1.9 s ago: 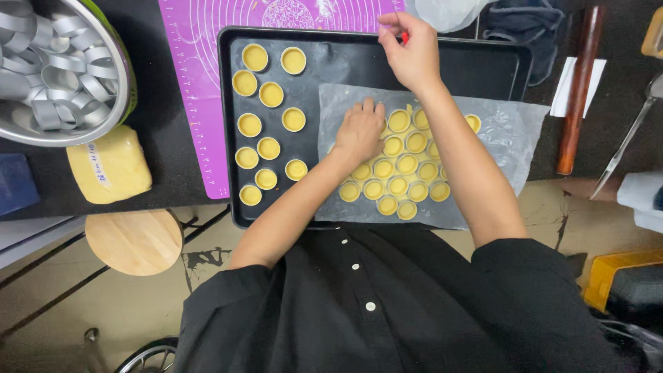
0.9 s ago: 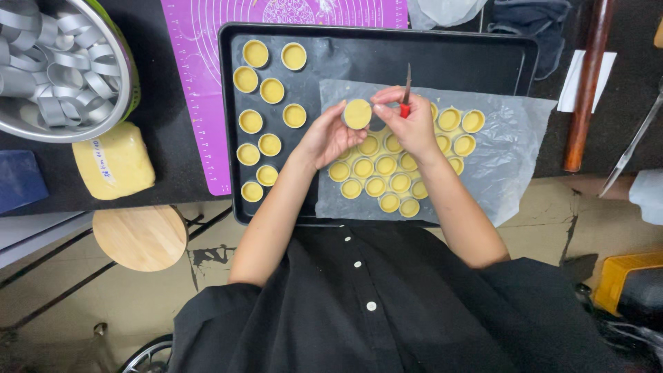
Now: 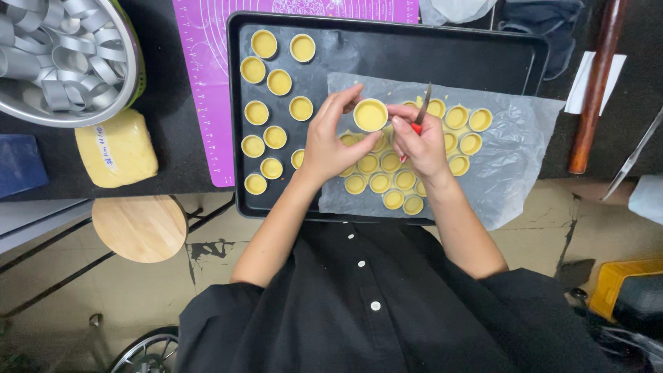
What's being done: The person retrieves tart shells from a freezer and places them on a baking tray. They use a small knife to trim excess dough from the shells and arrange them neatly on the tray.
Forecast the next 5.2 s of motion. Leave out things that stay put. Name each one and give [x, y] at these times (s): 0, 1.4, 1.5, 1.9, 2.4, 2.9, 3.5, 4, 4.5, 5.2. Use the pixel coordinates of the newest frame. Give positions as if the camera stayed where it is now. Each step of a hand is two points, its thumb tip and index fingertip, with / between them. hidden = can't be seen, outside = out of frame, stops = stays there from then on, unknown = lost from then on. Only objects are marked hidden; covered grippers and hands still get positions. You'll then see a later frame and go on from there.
small red-handled knife: [422, 112] [428, 65] [397, 54] [400, 59] [486, 113] [467, 79] hidden hidden [483, 73] [487, 100]
tart shell in metal ring: [370, 115] [311, 82] stops
tart shell in metal ring: hidden [412, 82] [390, 71] [341, 55] stops
tart shell in metal ring: hidden hidden hidden hidden [427, 111] [446, 93] [374, 46] stops
tart shell in metal ring: [456, 117] [456, 117] [456, 117] [456, 117] [456, 117] [456, 117] [452, 116] [450, 115] [461, 83] [410, 47]
left hand: [376, 134]/[361, 86] [367, 133]/[365, 117] [370, 137]/[369, 121] [354, 149]/[352, 134] [377, 154]/[382, 132] [401, 150]/[407, 122] [377, 152]/[375, 126] [390, 155]/[396, 124] [384, 151]/[400, 124] [385, 168]/[392, 132]
right hand: [396, 121]/[387, 111] [406, 93]/[414, 69] [383, 82]/[394, 55] [388, 93]/[399, 60] [419, 121]/[434, 95] [452, 87]/[441, 87] [395, 70]/[410, 33] [440, 125]/[454, 102] [465, 75]/[458, 81] [466, 116]/[491, 108]

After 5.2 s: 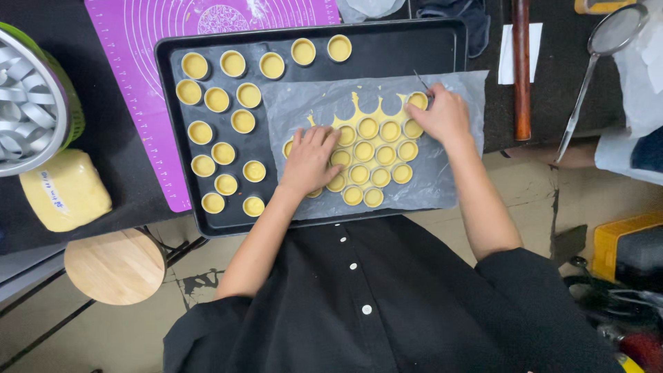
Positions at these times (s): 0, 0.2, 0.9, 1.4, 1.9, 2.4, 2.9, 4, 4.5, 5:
small red-handled knife: [426, 87] [417, 89] [389, 113] [368, 131] [353, 119] [408, 70] [349, 118] [362, 127] [386, 113] [453, 95]
tart shell in metal ring: [417, 102] [416, 103] [382, 53] stops
tart shell in metal ring: [319, 142] [319, 142] [319, 142] [319, 145] [331, 126] [422, 60] stops
tart shell in metal ring: [290, 149] [290, 149] [290, 149] [296, 151] [295, 150] [293, 152] [311, 141] [308, 142] [354, 77] [371, 47]
left hand: [340, 167]/[339, 131] [335, 173]/[332, 140] [291, 178]/[286, 150] [307, 158]/[289, 141] [306, 155]/[289, 144] [278, 147]/[298, 147] [295, 136]/[314, 135] [288, 139]/[312, 132] [360, 86]/[352, 54] [372, 59]/[371, 52]
right hand: [409, 105]/[431, 93] [406, 108]/[424, 97] [372, 95]/[382, 65] [317, 154]/[324, 129] [336, 129]/[338, 114] [380, 88]/[386, 70] [327, 133]/[327, 128] [330, 133]/[329, 128] [368, 113]/[368, 111] [426, 96]/[426, 97]

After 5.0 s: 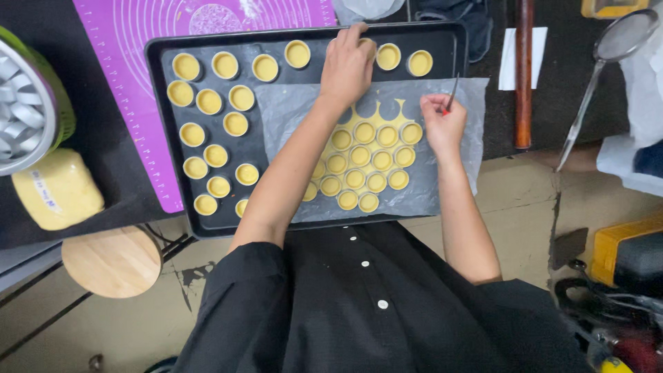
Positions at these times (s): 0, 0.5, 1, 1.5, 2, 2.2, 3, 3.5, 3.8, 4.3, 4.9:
small red-handled knife: [451, 99] [343, 136] [396, 86] [455, 31] [354, 157] [344, 151] [346, 153] [339, 124] [351, 134] hidden hidden
tart shell in metal ring: [341, 139] [340, 140] [346, 131] [441, 48] stops
tart shell in metal ring: hidden [292, 173] [295, 174] [287, 170] [313, 150] [318, 150] [302, 164] [250, 152] [241, 144] stops
left hand: [367, 62]/[367, 54] [297, 182]/[296, 159] [291, 188]/[293, 168] [285, 183]/[288, 162] [297, 154]/[316, 145] [310, 164]/[315, 139] [284, 155]/[310, 156] [262, 160]/[246, 141] [258, 161]/[242, 136] [323, 185]/[318, 161] [316, 180]/[321, 163]
right hand: [423, 99]/[423, 100] [335, 150]/[346, 128] [349, 135]/[354, 116] [436, 61]/[454, 41] [327, 181]/[333, 139] [313, 164]/[320, 135] [312, 171]/[314, 156] [326, 123]/[328, 119] [338, 139]/[343, 133] [376, 149]/[380, 129] [411, 139]/[422, 124]

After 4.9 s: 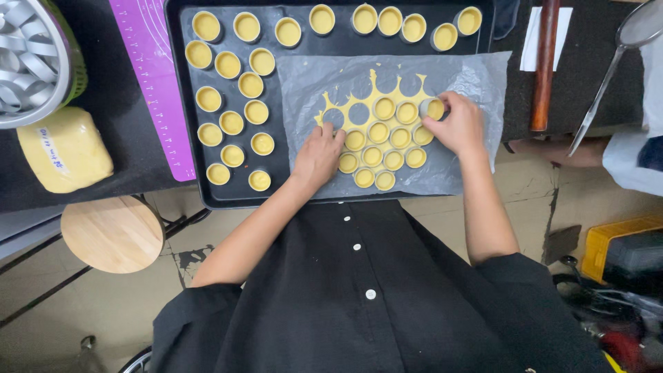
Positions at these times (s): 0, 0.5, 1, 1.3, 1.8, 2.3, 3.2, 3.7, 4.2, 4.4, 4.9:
small red-handled knife: hidden [454, 119] [348, 38] [360, 79] [378, 138] [359, 125] [321, 46] [377, 114] [384, 104] [387, 100] hidden
tart shell in metal ring: [434, 109] [440, 100] [342, 37] [347, 36] stops
tart shell in metal ring: hidden [330, 137] [283, 96] [267, 89] [262, 87] stops
tart shell in metal ring: [354, 140] [354, 140] [354, 140] [354, 140] [355, 142] [359, 135] [313, 43] stops
tart shell in metal ring: [323, 167] [323, 167] [323, 167] [323, 167] [328, 163] [319, 166] [313, 143] [344, 145] [285, 161] stops
left hand: [331, 154]/[337, 137] [328, 142]/[329, 129] [284, 99]/[279, 89] [282, 106]/[263, 77] [328, 181]/[329, 162] [321, 180]/[319, 156] [322, 155]/[309, 132] [345, 162]/[342, 130] [294, 172]/[281, 148] [288, 173]/[276, 148] [307, 172]/[301, 153]
right hand: [429, 117]/[441, 102] [451, 95]/[441, 96] [335, 54]/[349, 21] [354, 124]/[359, 100] [359, 156]/[354, 132] [364, 151]/[354, 125] [312, 78]/[315, 42] [348, 132]/[348, 125] [390, 113]/[401, 94] [380, 117]/[393, 97] [387, 112]/[395, 93]

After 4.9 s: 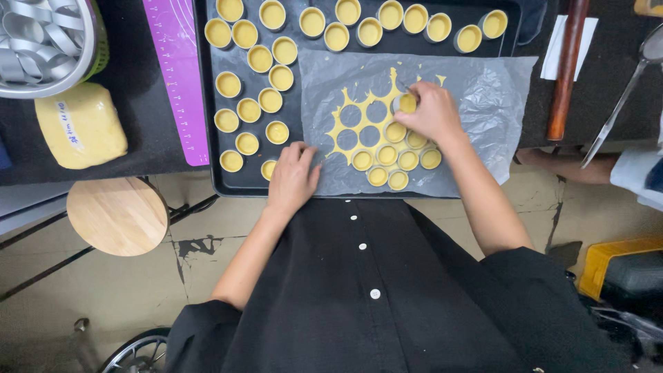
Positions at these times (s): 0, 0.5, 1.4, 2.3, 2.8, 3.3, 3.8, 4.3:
small red-handled knife: hidden hidden [425, 104] [305, 118] [303, 106] [473, 103] [517, 128] [561, 153]
parchment sheet with cut dough: [412, 124] [412, 124] [412, 124] [412, 124] [412, 124] [412, 124] [410, 123] [453, 126]
tart shell in metal ring: [406, 104] [498, 54] [493, 47] stops
tart shell in metal ring: [362, 160] [364, 158] [341, 140] hidden hidden [235, 54] stops
tart shell in metal ring: [424, 111] [424, 111] [424, 114] [302, 119] [295, 109] stops
left hand: [319, 167]/[314, 147] [351, 169]/[366, 150] [340, 153]/[343, 130] [248, 71]/[232, 45] [243, 72]/[231, 46] [285, 90]/[275, 63] [361, 158]/[361, 139] [382, 149]/[388, 129]
right hand: [402, 112]/[412, 93] [484, 63]/[507, 49] [415, 123]/[430, 102] [303, 132]/[303, 105] [302, 124]/[303, 90] [458, 106]/[475, 90] [497, 146]/[515, 147] [534, 163]/[553, 158]

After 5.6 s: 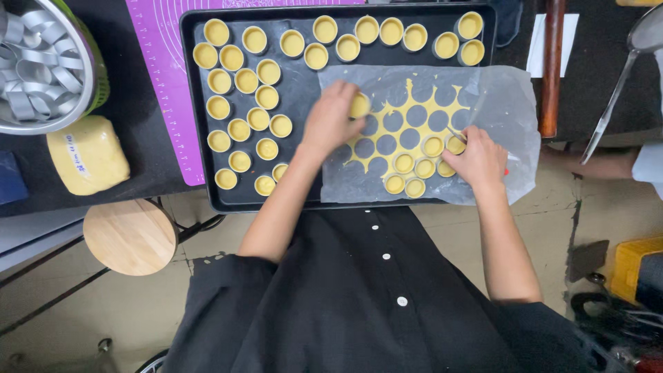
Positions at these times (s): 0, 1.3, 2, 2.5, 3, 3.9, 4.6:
small red-handled knife: [464, 139] hidden [456, 145] [418, 51] [441, 90] [484, 164] hidden
tart shell in metal ring: [358, 105] [297, 84] stops
tart shell in metal ring: [456, 144] [378, 55] stops
tart shell in metal ring: [433, 146] [433, 146] [440, 144] [409, 63] [413, 57] stops
tart shell in metal ring: [404, 164] [404, 164] [405, 160] [405, 158] [310, 116] [304, 121] [304, 121]
tart shell in metal ring: [446, 167] [446, 167] [446, 167] [446, 167] [446, 167] [464, 152] [318, 102]
tart shell in metal ring: [395, 184] [395, 184] [395, 184] [395, 184] [395, 184] [395, 182] [304, 164]
left hand: [360, 121]/[357, 95] [365, 167]/[373, 149] [401, 168]/[413, 160] [394, 169]/[404, 147] [328, 146]/[327, 116] [388, 199]/[393, 173] [347, 178]/[346, 156]
right hand: [445, 152]/[465, 137] [437, 141]/[446, 120] [436, 148]/[451, 138] [401, 71]/[422, 53] [459, 156]/[464, 133] [451, 162]/[470, 144] [410, 144]/[427, 126]

